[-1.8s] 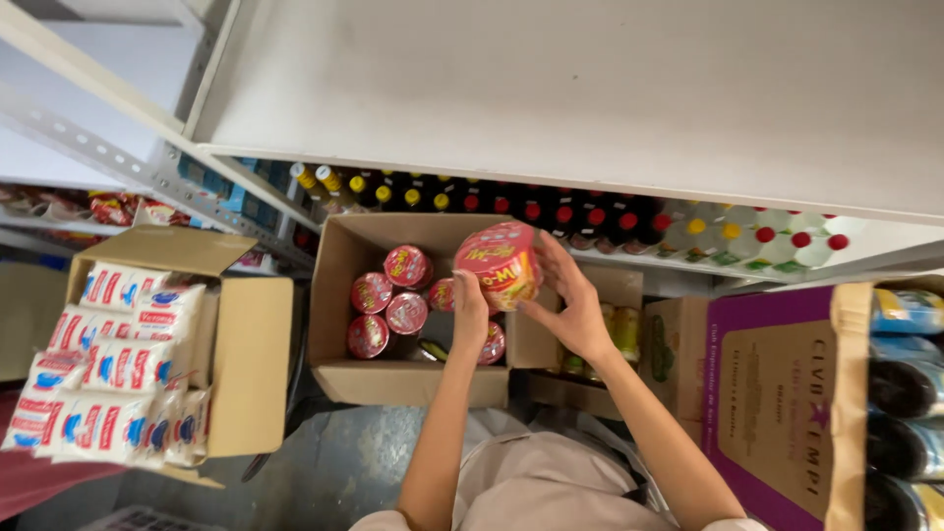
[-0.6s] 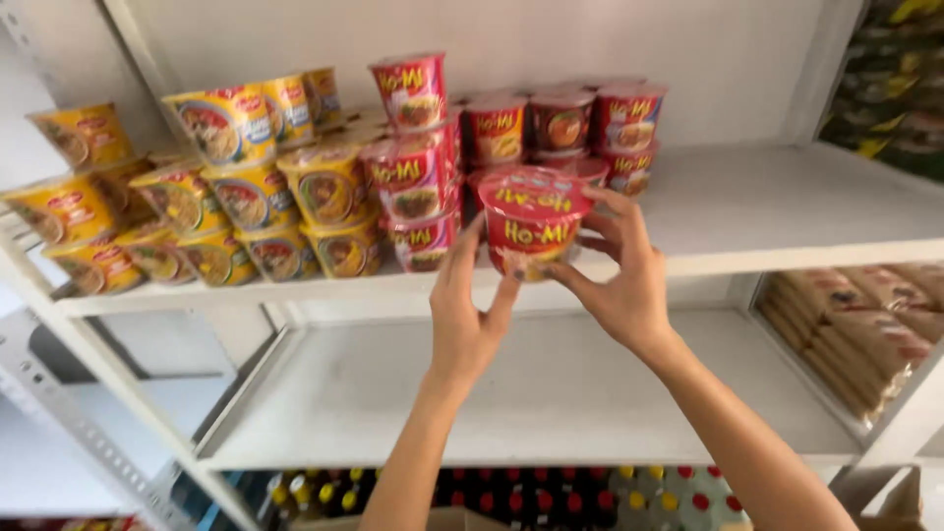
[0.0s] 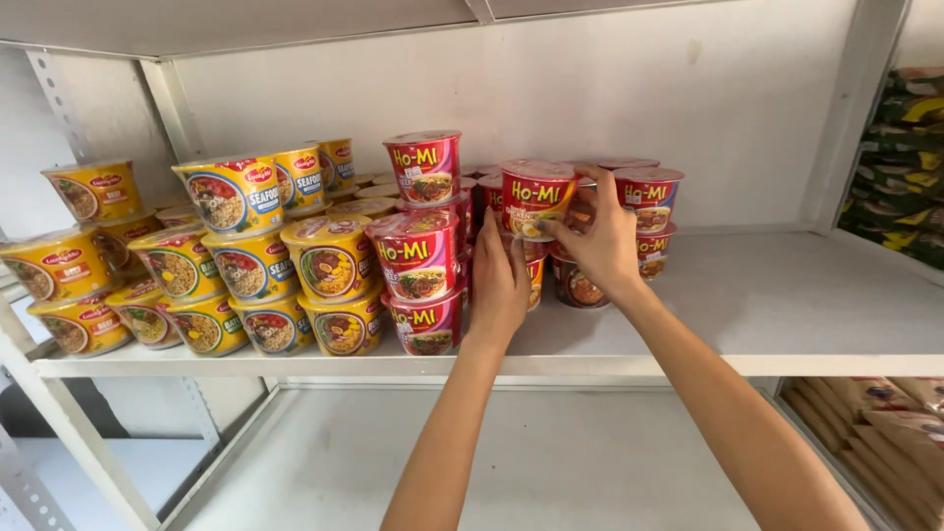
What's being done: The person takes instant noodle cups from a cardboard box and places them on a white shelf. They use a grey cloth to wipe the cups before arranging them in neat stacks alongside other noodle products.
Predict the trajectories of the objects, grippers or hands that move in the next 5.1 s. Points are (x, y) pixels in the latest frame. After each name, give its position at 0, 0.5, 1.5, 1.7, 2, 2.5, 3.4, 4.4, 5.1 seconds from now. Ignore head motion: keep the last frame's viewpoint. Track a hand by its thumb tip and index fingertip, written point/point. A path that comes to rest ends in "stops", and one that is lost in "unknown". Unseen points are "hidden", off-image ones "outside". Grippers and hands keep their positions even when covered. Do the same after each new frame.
red Ho-Mi noodle cup with yellow label: (537, 199) (522, 214) (511, 220) (511, 221) (511, 227) (507, 213) hidden hidden hidden
left hand: (519, 243)/(490, 210) (523, 260)/(483, 216) (524, 258)/(479, 228) (524, 257)/(482, 227) (523, 260)/(476, 231) (539, 397)/(528, 323) outside outside outside
right hand: (544, 222)/(579, 169) (539, 240)/(564, 184) (523, 246)/(557, 178) (524, 247)/(562, 180) (529, 252)/(568, 184) (546, 343)/(564, 289) outside outside outside

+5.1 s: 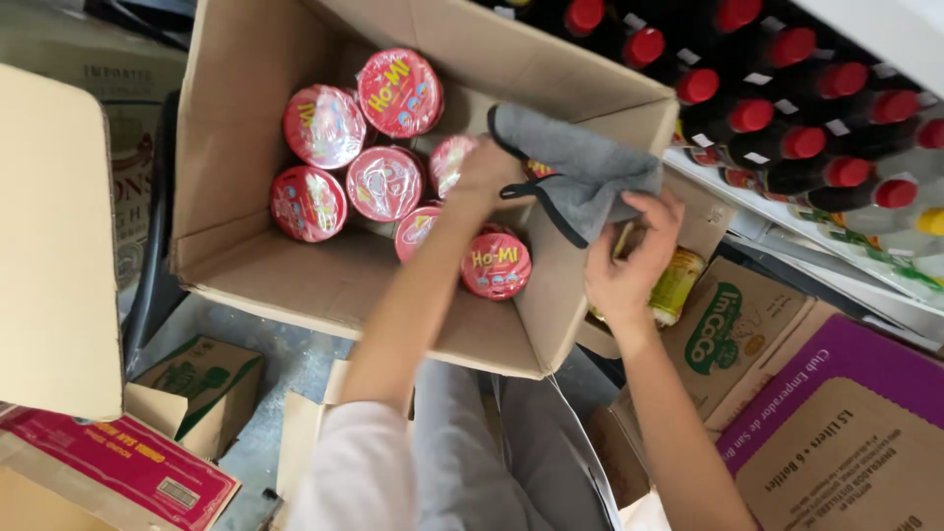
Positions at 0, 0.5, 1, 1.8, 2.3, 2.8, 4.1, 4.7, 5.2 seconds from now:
red Ho-Mi noodle cup with yellow label: (537, 168) (544, 225) outside outside hidden hidden outside outside outside
grey cloth with black and yellow edge: (575, 173) (736, 323) outside outside outside outside outside outside outside
left hand: (532, 178)/(517, 149) (507, 271)/(478, 151) outside/(652, 400) outside outside outside outside outside outside
right hand: (609, 230)/(625, 202) (768, 375)/(840, 290) outside outside unknown

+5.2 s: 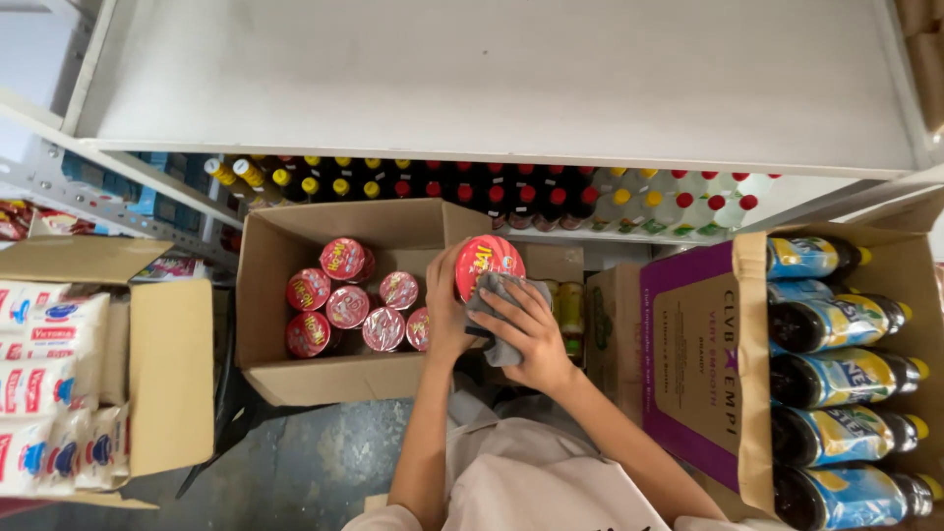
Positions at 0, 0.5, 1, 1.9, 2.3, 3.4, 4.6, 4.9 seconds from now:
red Ho-Mi noodle cup with yellow label: (488, 270) (361, 285) (351, 281) (535, 186) (633, 51) outside outside outside
grey cloth with black and yellow edge: (504, 314) (438, 297) (411, 314) stops
left hand: (489, 291)/(463, 242) (404, 302)/(350, 269) (380, 293)/(336, 275) (515, 209)/(506, 159) (584, 80)/(579, 24) outside outside outside
right hand: (503, 350)/(479, 311) (443, 312)/(424, 280) (381, 326)/(387, 256) (550, 247)/(599, 135) (659, 124)/outside outside outside outside

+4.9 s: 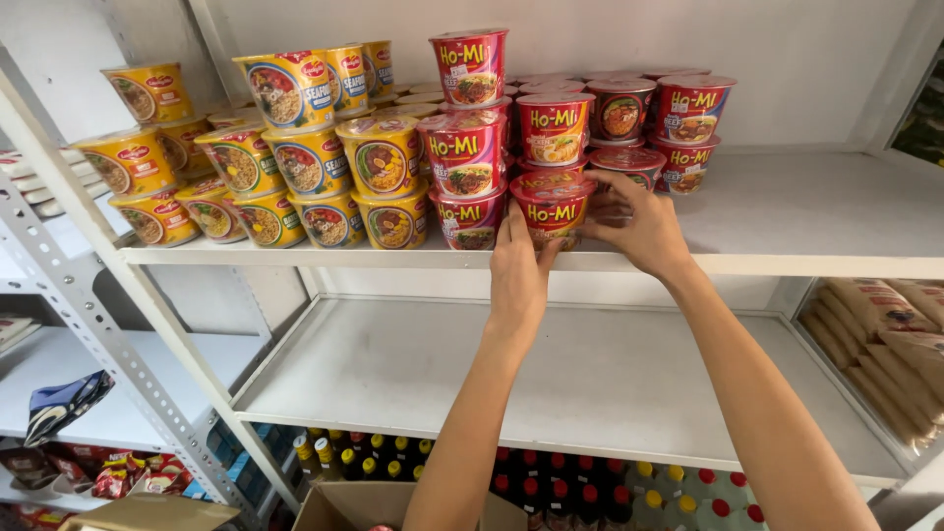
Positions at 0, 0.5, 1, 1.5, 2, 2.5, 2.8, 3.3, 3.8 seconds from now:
left hand: (557, 239)/(512, 197) (544, 312)/(530, 279) (443, 478)/(432, 457) outside outside outside outside outside outside
right hand: (580, 231)/(590, 171) (563, 310)/(580, 282) (479, 459)/(485, 435) outside outside outside outside outside outside

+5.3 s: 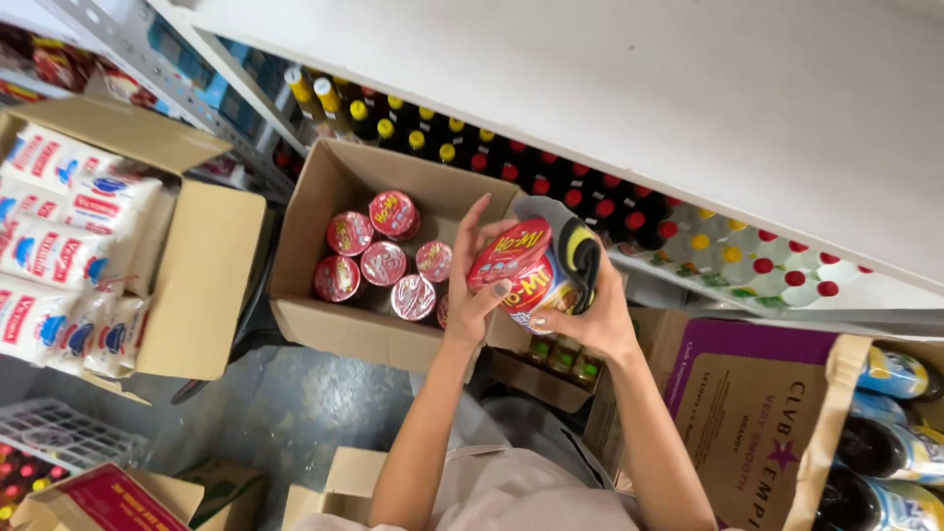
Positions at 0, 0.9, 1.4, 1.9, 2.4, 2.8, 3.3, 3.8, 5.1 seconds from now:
red Ho-Mi noodle cup with blue label: (521, 271) (670, 279) (674, 297) (675, 273) (608, 295) (554, 249) (412, 209) (390, 203) hidden
grey cloth with black and yellow edge: (568, 251) (734, 299) (717, 295) (761, 288) (658, 273) (585, 286) (466, 281) hidden hidden
left hand: (507, 285)/(482, 198) (689, 327)/(635, 239) (700, 350)/(647, 227) (673, 307)/(629, 197) (615, 305)/(613, 217) (564, 279)/(540, 206) (447, 256)/(389, 177) (414, 256)/(386, 169) outside
right hand: (529, 314)/(563, 231) (653, 327)/(725, 277) (709, 302)/(664, 268) (788, 310)/(765, 268) (614, 316)/(614, 259) (584, 346)/(567, 296) (470, 303)/(461, 267) (398, 288)/(454, 219) outside

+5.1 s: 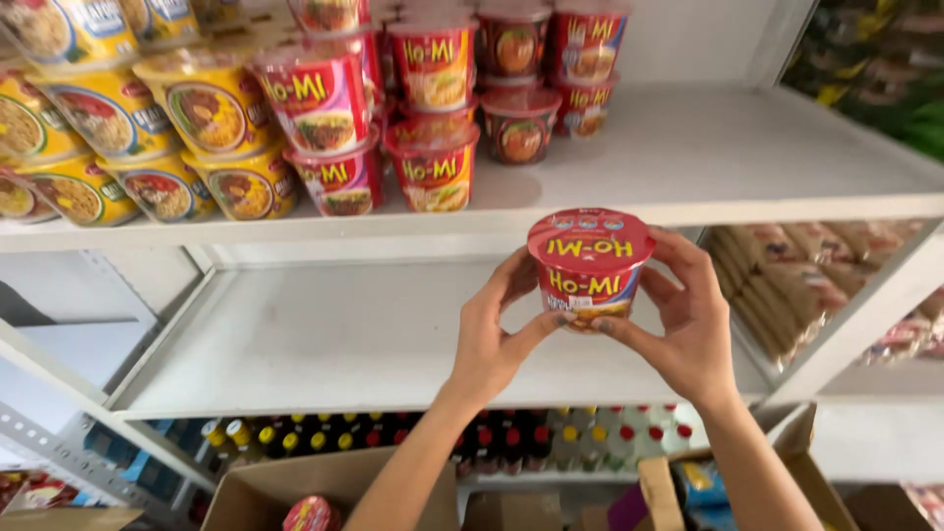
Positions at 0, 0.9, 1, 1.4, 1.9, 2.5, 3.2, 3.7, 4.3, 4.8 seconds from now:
red Ho-Mi noodle cup with blue label: (588, 267) (618, 88) (616, 93) (610, 110) (608, 108) (610, 113) (608, 126) (608, 126) hidden hidden
left hand: (567, 315)/(532, 243) (568, 138)/(561, 69) (572, 139)/(558, 76) (569, 152)/(553, 99) (569, 155)/(548, 105) (572, 138)/(554, 107) (575, 149)/(559, 104) (550, 194)/(558, 170) (313, 457)/(314, 437) outside
right hand: (599, 325)/(649, 234) (600, 130)/(630, 76) (601, 138)/(629, 85) (598, 151)/(622, 106) (602, 140)/(620, 105) (605, 138)/(619, 109) (613, 175)/(632, 101) (569, 241)/(559, 230) (398, 463)/(381, 453) outside/(380, 526)

